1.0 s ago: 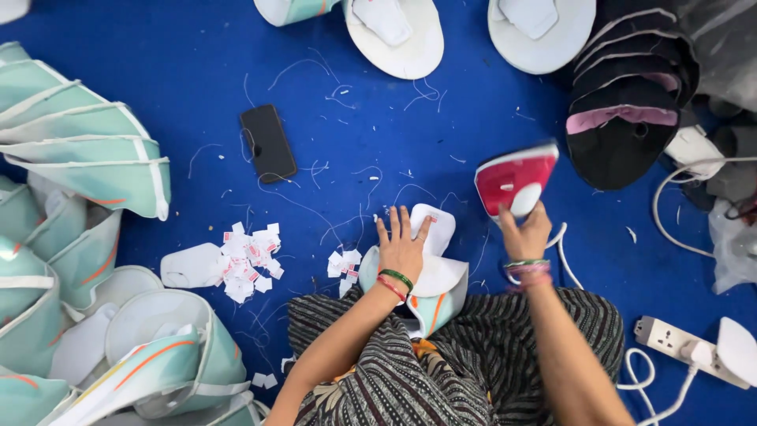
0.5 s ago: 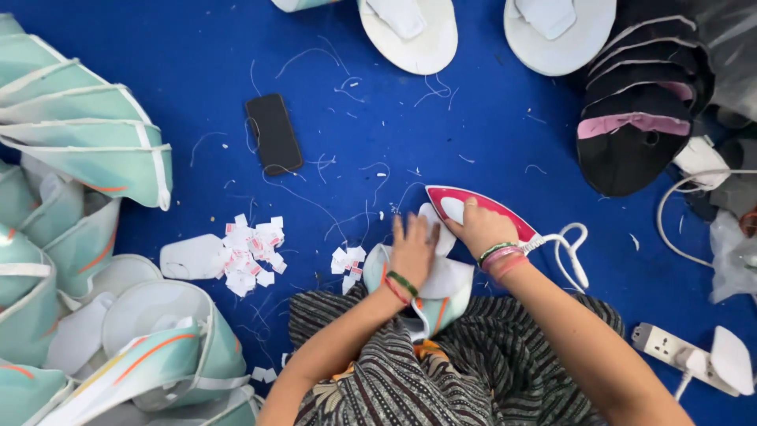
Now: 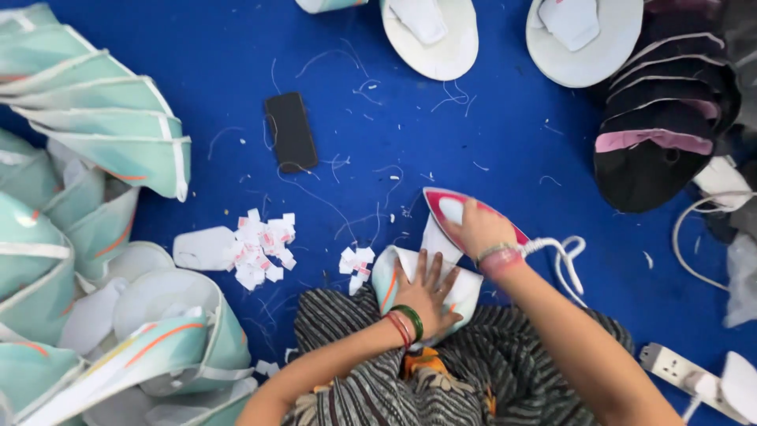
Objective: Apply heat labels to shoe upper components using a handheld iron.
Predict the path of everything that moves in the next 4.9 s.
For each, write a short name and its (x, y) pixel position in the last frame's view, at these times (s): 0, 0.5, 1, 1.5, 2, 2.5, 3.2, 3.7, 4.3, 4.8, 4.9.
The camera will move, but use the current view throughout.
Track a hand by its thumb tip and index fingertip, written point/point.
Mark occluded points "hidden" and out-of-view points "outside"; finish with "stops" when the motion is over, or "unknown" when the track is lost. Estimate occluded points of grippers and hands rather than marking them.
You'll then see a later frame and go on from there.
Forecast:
red and white iron: (471, 221) (472, 214) (457, 214) (482, 187) (534, 221) stops
mint and white shoe upper: (426, 284) (427, 286) (426, 289) (415, 255) (410, 176) outside hidden hidden hidden hidden hidden
mint and white shoe upper: (130, 359) (130, 359) (130, 359) (130, 359) (130, 359) (213, 278) (436, 250) (446, 305) (448, 291) (441, 292) (441, 292)
left hand: (461, 320)/(456, 269) (463, 318)/(457, 268) (461, 320)/(455, 268) (425, 192)/(418, 173) (233, 292)/(223, 283) (145, 301)/(114, 241) (432, 279)/(418, 259) (449, 272)/(442, 264) (478, 283)/(472, 254) (469, 285)/(476, 263) (469, 285)/(475, 264)
right hand: (440, 220)/(472, 214) (443, 212)/(471, 203) (438, 206)/(463, 194) (477, 187)/(497, 180) unknown

